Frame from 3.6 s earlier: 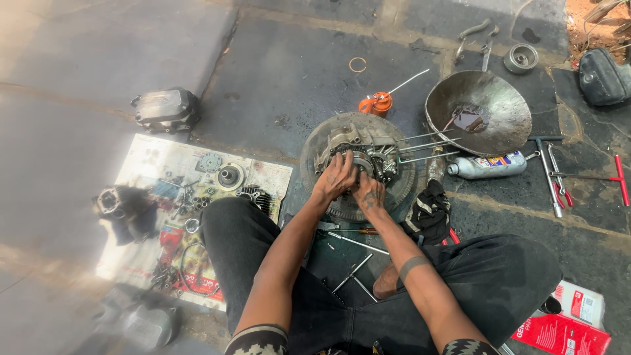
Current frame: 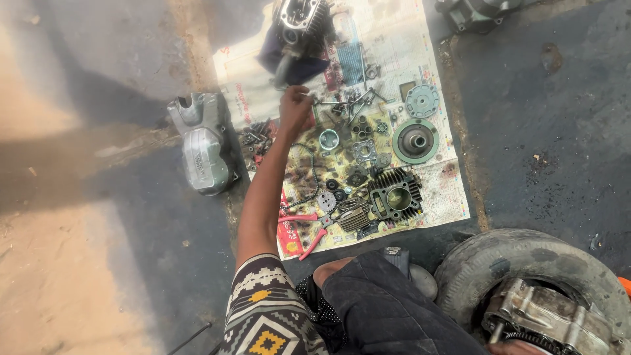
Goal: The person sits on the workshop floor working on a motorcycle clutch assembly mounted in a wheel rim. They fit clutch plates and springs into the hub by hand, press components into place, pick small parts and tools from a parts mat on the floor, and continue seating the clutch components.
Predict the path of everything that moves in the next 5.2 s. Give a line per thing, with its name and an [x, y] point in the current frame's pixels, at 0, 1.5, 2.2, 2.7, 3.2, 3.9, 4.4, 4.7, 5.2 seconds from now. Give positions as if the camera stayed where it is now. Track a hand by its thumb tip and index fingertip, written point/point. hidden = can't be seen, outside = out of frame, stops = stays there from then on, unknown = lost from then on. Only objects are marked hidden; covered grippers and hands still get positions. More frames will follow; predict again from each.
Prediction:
left hand: [307, 99]/[306, 94] [319, 120]/[312, 118] [319, 122]/[312, 119] [318, 124]/[313, 120] [318, 124]/[312, 120] [317, 122]/[311, 119] [312, 120]/[306, 116] stops

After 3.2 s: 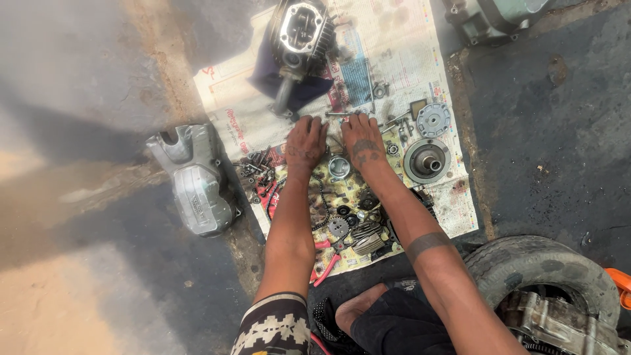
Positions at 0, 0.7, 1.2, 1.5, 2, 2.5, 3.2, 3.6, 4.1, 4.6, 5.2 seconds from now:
round steel rotor disc with hub: [427, 162] [427, 162] [427, 162] [427, 162] [419, 150] [413, 160] [432, 168] [425, 164] [418, 154] stops
long thin steel bolt: [393, 125] [393, 125] [393, 125] [393, 125] [393, 125] [393, 125] [393, 125] [393, 125] [393, 125] [393, 125] [376, 131]
right hand: [355, 140]/[350, 131] [409, 93]/[406, 91] [406, 88]/[407, 97] [402, 121]/[420, 124] [417, 155]/[442, 158] [429, 160]/[436, 175] [453, 146]/[449, 164] [433, 159]/[436, 153] [426, 118]/[420, 110] [391, 117]/[390, 107] [390, 146]/[388, 128]

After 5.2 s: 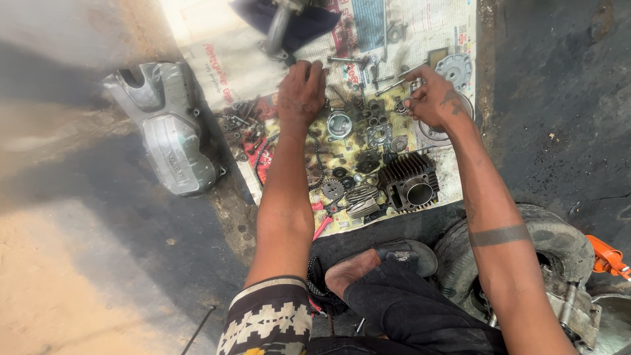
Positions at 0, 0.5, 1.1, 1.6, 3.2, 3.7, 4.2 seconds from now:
small dark metal washer: hidden [398, 108] [492, 133] hidden hidden hidden hidden
left hand: [324, 72]/[319, 64] [326, 74]/[320, 65] [331, 67]/[325, 61] [351, 139]/[348, 131] [249, 69]/[244, 63] [257, 53]/[250, 45] [255, 53]/[252, 55]
right hand: [404, 106]/[404, 85] [398, 107]/[402, 80] [504, 128]/[502, 119] outside unknown

